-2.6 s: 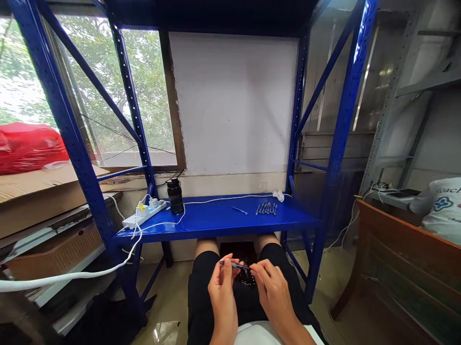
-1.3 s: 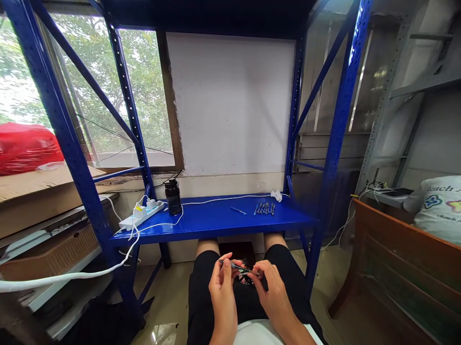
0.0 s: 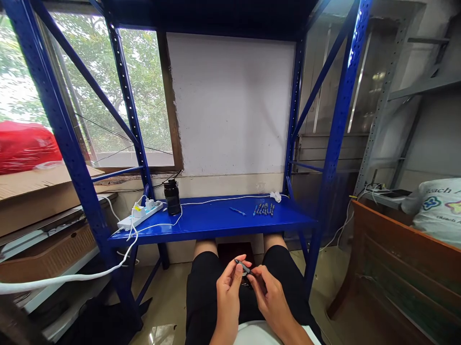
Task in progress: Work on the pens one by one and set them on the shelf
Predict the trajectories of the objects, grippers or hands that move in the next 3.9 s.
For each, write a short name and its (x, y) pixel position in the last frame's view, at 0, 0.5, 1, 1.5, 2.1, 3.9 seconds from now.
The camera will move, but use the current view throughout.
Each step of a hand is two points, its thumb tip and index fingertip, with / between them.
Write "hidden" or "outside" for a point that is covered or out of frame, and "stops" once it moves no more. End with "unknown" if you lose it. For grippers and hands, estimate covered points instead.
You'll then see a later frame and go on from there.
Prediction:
left hand: (242, 265)/(246, 258) (241, 264)/(245, 258) (239, 263)/(244, 258) (238, 263)/(242, 259) (231, 262)/(232, 257) unknown
right hand: (253, 277)/(248, 275) (251, 277)/(249, 281) (250, 276)/(246, 280) (248, 276)/(244, 287) (255, 271)/(252, 276) unknown

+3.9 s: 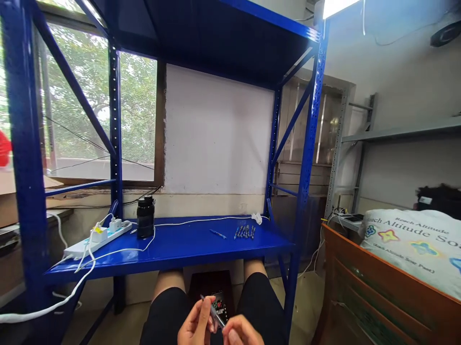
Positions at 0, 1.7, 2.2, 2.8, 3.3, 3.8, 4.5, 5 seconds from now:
blue pen: (218, 233) (227, 226) (224, 308) (218, 307) (221, 313) (227, 306) (211, 304) (212, 303)

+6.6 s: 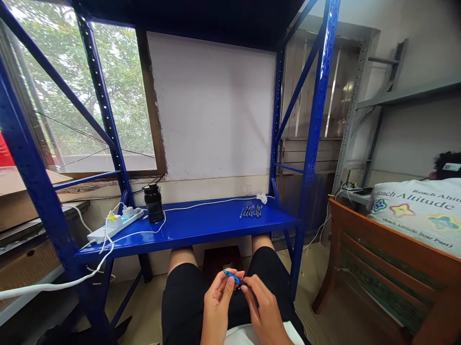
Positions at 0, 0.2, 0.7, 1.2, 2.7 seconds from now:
left hand: (235, 277)/(239, 274) (236, 278)/(239, 274) (237, 280)/(242, 276) (238, 281)/(242, 276) (230, 267)/(236, 264)
right hand: (245, 290)/(237, 284) (244, 290)/(239, 288) (245, 290)/(239, 294) (245, 290)/(241, 300) (246, 268)/(243, 274)

